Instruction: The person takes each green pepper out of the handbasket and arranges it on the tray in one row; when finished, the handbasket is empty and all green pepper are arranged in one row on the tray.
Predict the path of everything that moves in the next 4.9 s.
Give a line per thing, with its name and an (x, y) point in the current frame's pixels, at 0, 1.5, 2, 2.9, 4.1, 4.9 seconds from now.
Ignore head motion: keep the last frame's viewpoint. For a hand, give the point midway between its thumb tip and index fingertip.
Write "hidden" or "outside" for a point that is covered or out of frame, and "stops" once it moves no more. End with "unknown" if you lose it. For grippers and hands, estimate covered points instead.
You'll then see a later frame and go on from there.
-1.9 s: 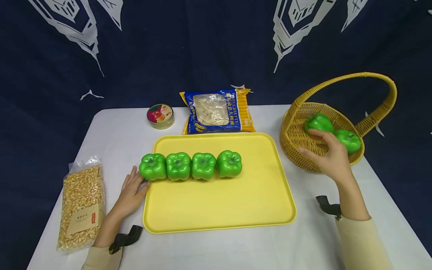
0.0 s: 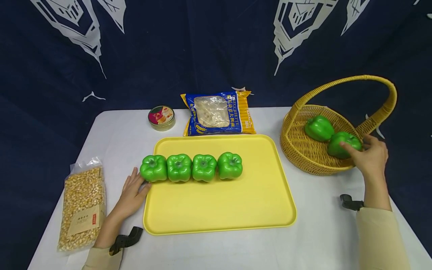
green bell pepper: (345, 146) (344, 144) (350, 142) (330, 140) (259, 158) (256, 164)
right hand: (360, 139) (353, 140) (360, 138) (339, 139) (265, 158) (259, 164)

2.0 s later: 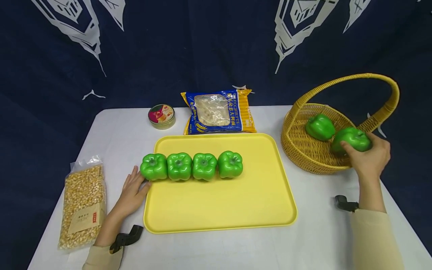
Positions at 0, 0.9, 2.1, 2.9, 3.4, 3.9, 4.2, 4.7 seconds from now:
green bell pepper: (352, 141) (331, 139) (259, 157) (256, 163) stops
right hand: (362, 138) (340, 138) (266, 157) (259, 163) (259, 164) (266, 161) (287, 151) (346, 122)

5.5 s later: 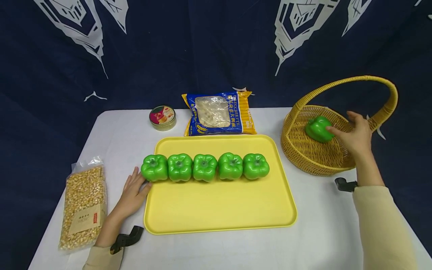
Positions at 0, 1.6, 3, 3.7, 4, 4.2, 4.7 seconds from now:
green bell pepper: (319, 130) (319, 129) (320, 130) (325, 131) (332, 131) (338, 131) (345, 141)
right hand: (345, 119) (330, 122) (329, 124) (335, 126) (344, 129) (350, 132) (353, 144)

